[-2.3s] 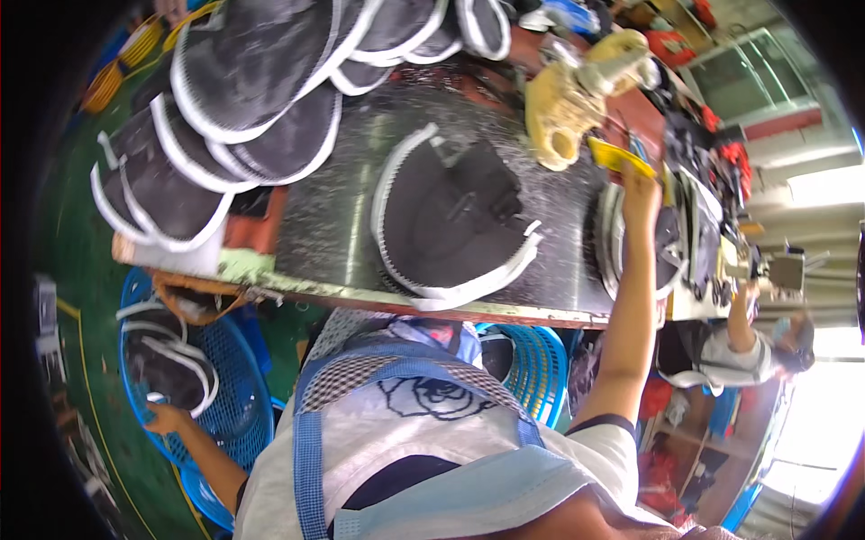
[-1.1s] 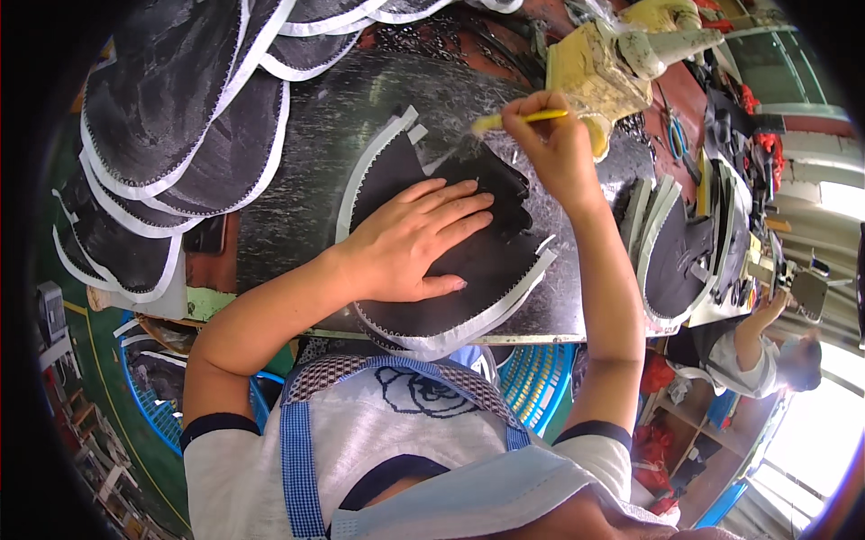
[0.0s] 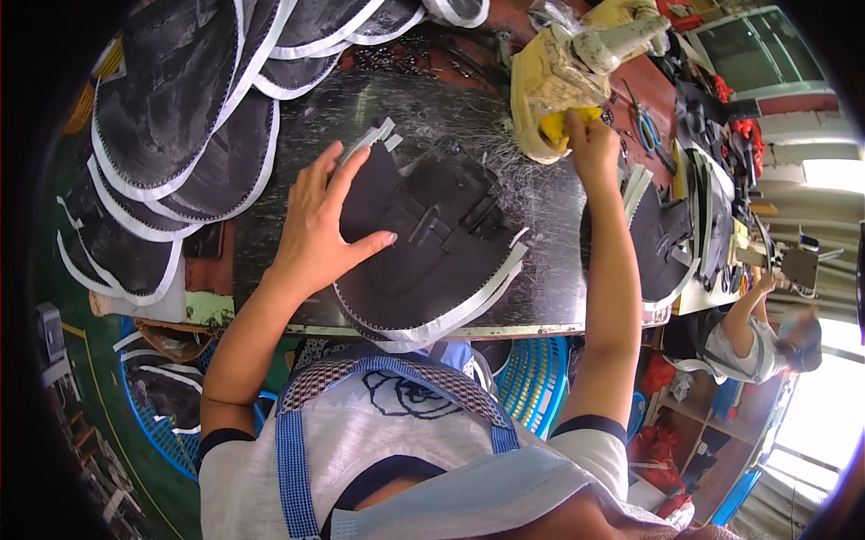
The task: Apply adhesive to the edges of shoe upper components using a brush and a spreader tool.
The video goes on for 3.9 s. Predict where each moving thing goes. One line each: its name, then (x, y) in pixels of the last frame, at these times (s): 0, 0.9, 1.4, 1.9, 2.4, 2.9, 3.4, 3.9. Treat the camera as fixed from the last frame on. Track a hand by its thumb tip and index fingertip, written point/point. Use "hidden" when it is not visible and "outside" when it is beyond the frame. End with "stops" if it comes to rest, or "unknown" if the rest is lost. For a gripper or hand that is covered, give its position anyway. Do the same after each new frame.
yellow glue brush: (568, 123) (587, 136) (576, 149) (471, 298) (559, 133) (522, 164) (436, 284) (410, 245)
black shoe upper with white trim: (426, 243) (424, 242) (426, 240) (426, 241) (425, 241) (427, 238) (431, 223) (435, 217)
left hand: (384, 233)/(374, 153) (366, 246)/(340, 164) (385, 272)/(356, 184) unknown
right hand: (568, 114)/(570, 131) (578, 135)/(577, 144) (586, 143)/(573, 154) (488, 284)/(485, 285) (558, 130)/(560, 129) (534, 156)/(521, 160) (439, 288)/(430, 271) (427, 260)/(410, 243)

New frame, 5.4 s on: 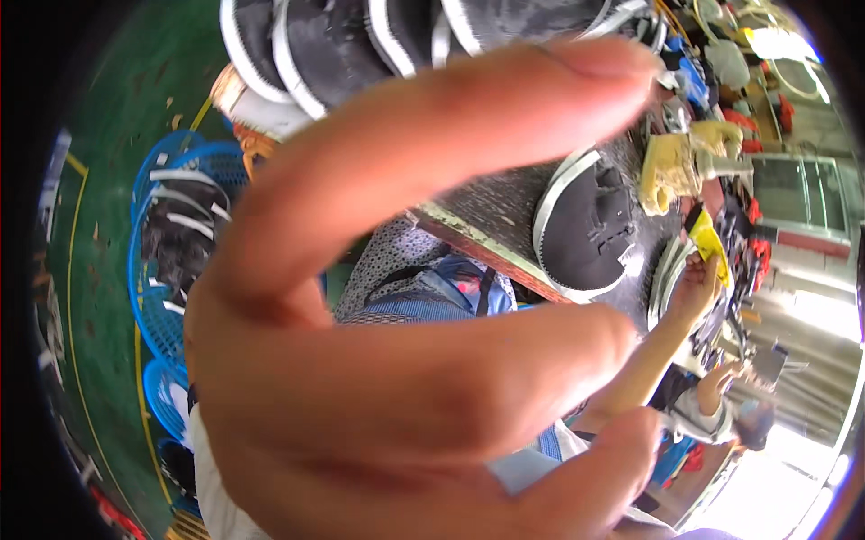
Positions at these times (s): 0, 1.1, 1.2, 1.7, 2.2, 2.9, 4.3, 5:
yellow glue brush: (707, 240) (692, 222) (691, 220) (697, 225) (666, 203) (683, 221) (650, 224) (670, 228)
black shoe upper with white trim: (585, 225) (585, 225) (585, 225) (600, 243) (581, 243) (581, 243) (581, 243) (591, 237)
left hand: (507, 43)/(527, 25) (709, 389)/(722, 395) (716, 382)/(728, 388) (629, 223)/(655, 190) (593, 228)/(626, 195) (599, 236)/(617, 221) (587, 232)/(607, 208) (589, 213)/(611, 195)
right hand: (719, 261)/(711, 251) (702, 238)/(691, 233) (698, 226)/(689, 224) (696, 228)/(693, 223) (663, 207)/(663, 203) (694, 228)/(684, 231) (658, 227)/(649, 225) (664, 227)/(668, 224)

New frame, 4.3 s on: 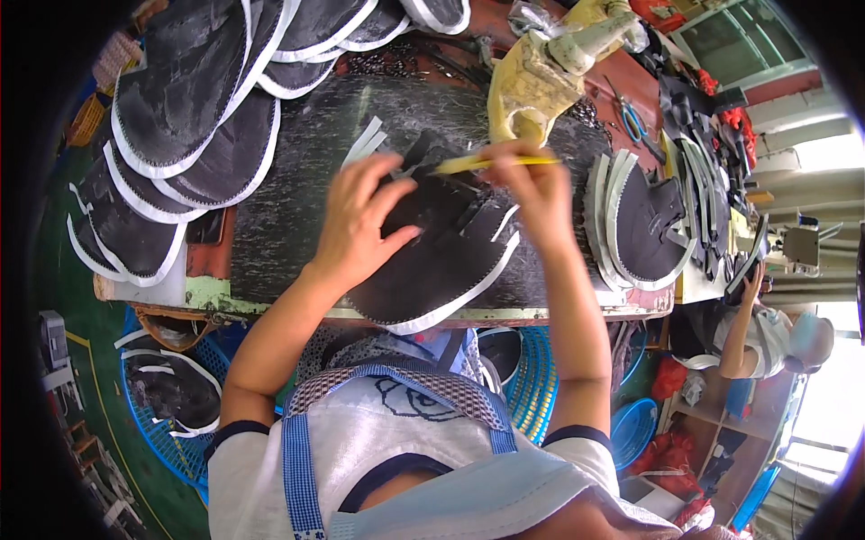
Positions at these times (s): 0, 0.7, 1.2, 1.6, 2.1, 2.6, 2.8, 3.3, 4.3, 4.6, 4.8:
yellow glue brush: (492, 162) (532, 146) (533, 195) (574, 150) (554, 119) (413, 166) (407, 248) (464, 246) (619, 103) (638, 120) (612, 125)
black shoe upper with white trim: (430, 243) (423, 230) (425, 219) (421, 221) (425, 221) (428, 220) (417, 216) (420, 213) (338, 184) (164, 349) (192, 382)
left hand: (410, 229)/(408, 187) (377, 214)/(384, 175) (392, 243)/(370, 160) (391, 244)/(363, 162) (391, 242)/(362, 160) (351, 210)/(354, 195) (351, 211)/(352, 203) (346, 207)/(340, 200) (269, 213)/(251, 199) (183, 388)/(173, 391) (179, 411)/(176, 435)
right hand: (504, 158)/(495, 163) (518, 151)/(529, 142) (523, 207)/(520, 206) (568, 156)/(566, 153) (555, 115)/(566, 129) (416, 173)/(412, 170) (415, 242)/(408, 231) (471, 264)/(457, 256) (632, 113)/(615, 101) (647, 130)/(645, 121) (617, 125)/(616, 135)

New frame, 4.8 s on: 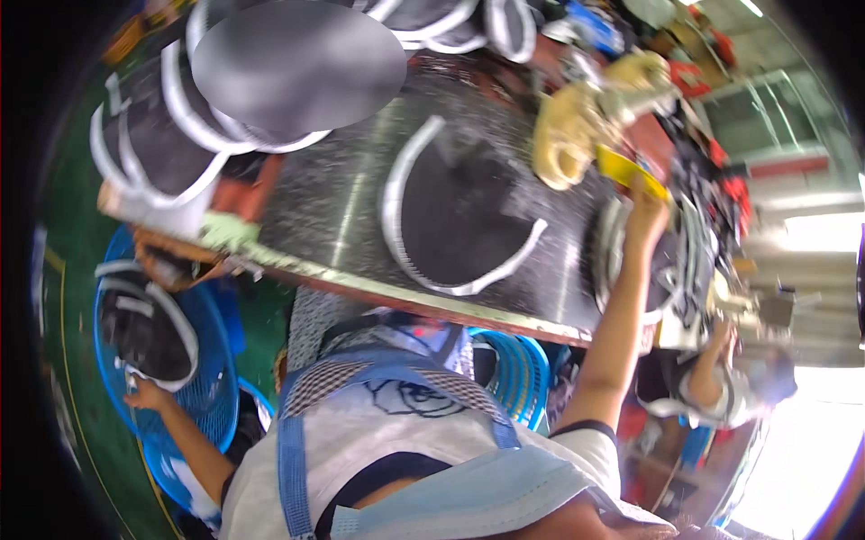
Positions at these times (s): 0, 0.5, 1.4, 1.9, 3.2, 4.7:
yellow glue brush: (630, 173) (577, 153) (533, 160) (558, 189) (514, 174) (581, 158)
left hand: (132, 366)/(124, 391) (450, 215)/(479, 177) (462, 236)/(483, 188) (462, 230)/(471, 191) (425, 208)/(421, 137) (400, 169)/(411, 145)
right hand: (636, 174)/(630, 182) (574, 147)/(583, 168) (526, 155)/(534, 160) (553, 175)/(552, 182) (518, 178)/(518, 180) (592, 153)/(582, 163)

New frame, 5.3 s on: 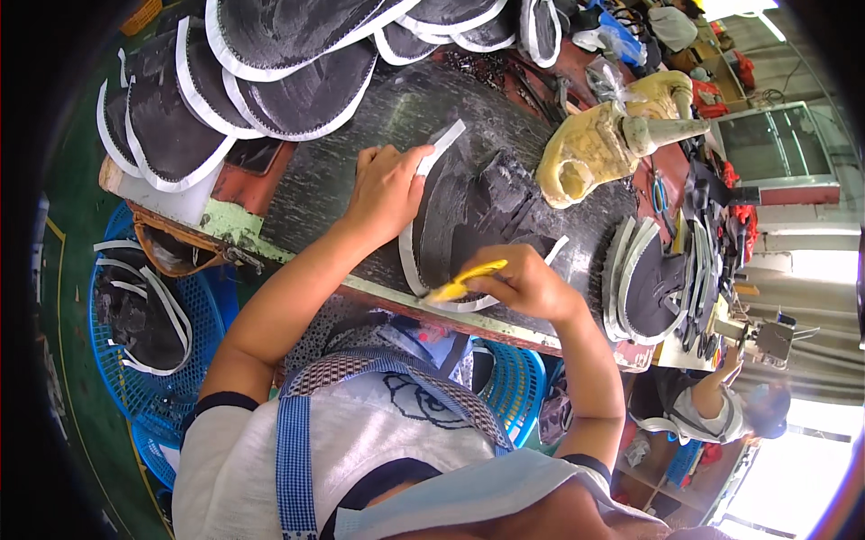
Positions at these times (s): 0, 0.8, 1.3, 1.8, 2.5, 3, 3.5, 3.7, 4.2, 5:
yellow glue brush: (462, 281) (547, 271) (607, 177) (607, 177) (607, 177) (607, 177) (607, 177) (607, 177) (609, 177) (492, 158)
black shoe upper with white trim: (476, 223) (483, 230) (491, 234) (123, 291) (138, 315) stops
yellowed glue pot: (588, 154) (588, 154) (588, 154) (588, 154) (588, 154) (573, 159) (580, 157) (576, 163) (577, 168) (472, 132)
cone-shaped glue pot cap: (660, 132) (660, 132) (660, 132) (660, 132) (659, 125) (712, 187) (690, 242) stops
yellow glue pot with cone cap: (660, 97) (660, 97) (660, 97) (660, 97) (660, 97) (660, 97) (660, 97) (663, 97) (684, 134) (612, 142)
left hand: (417, 178)/(430, 152) (430, 189)/(418, 131) (432, 180)/(404, 148) (96, 342)/(85, 322) (572, 137)/(606, 108) (623, 137)/(634, 110) (628, 138)/(638, 113) (625, 145)/(635, 117) (628, 169)/(639, 127) (461, 125)/(530, 61)
right hand: (473, 287)/(463, 274) (547, 275)/(545, 266) (612, 198)/(621, 222) (683, 276)/(699, 274) (624, 116)/(626, 120) (690, 174)/(687, 180) (661, 186)/(671, 181) (630, 102)/(668, 123) (687, 129)/(686, 132) (625, 152)/(608, 134)

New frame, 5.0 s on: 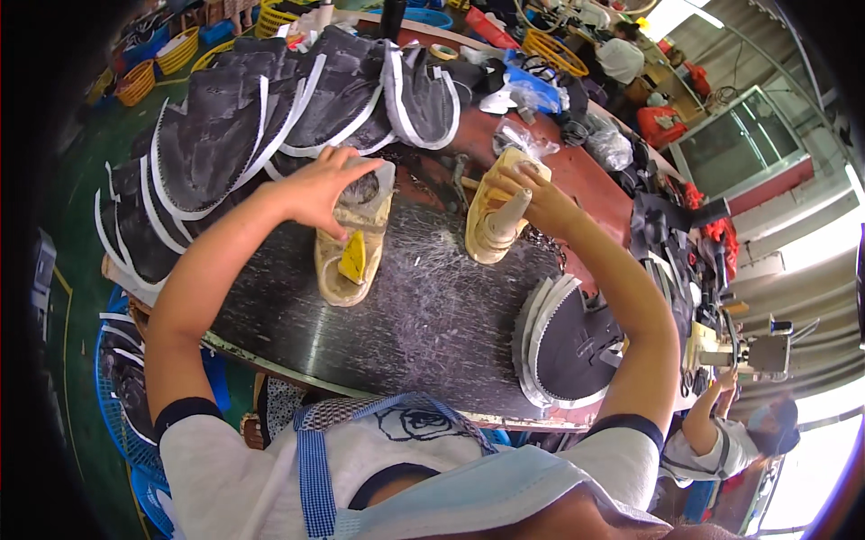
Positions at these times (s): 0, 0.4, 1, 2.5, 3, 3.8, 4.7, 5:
yellow glue brush: (353, 256) (354, 255) (358, 256) (641, 408) (621, 458) (598, 313) (387, 227) (379, 209)
yellowed glue pot: (353, 232) (358, 232) (364, 234) (505, 113) (495, 108) stops
stack of black shoe uppers: (568, 344) (568, 344) (568, 344) (568, 344) (559, 347) (367, 306) (355, 302) (355, 302)
left hand: (334, 232)/(382, 160) (335, 238)/(383, 159) (347, 234)/(390, 158) (464, 84)/(453, 85) (577, 325)/(571, 295) (381, 267)/(401, 220) (367, 322)/(376, 266) (368, 323)/(376, 268)
right hand: (520, 211)/(495, 199) (515, 189)/(523, 185) (550, 146)/(560, 155) (643, 414)/(645, 402) (621, 464)/(617, 453) (607, 310)/(599, 303) (405, 224)/(415, 214) (379, 217)/(395, 205)

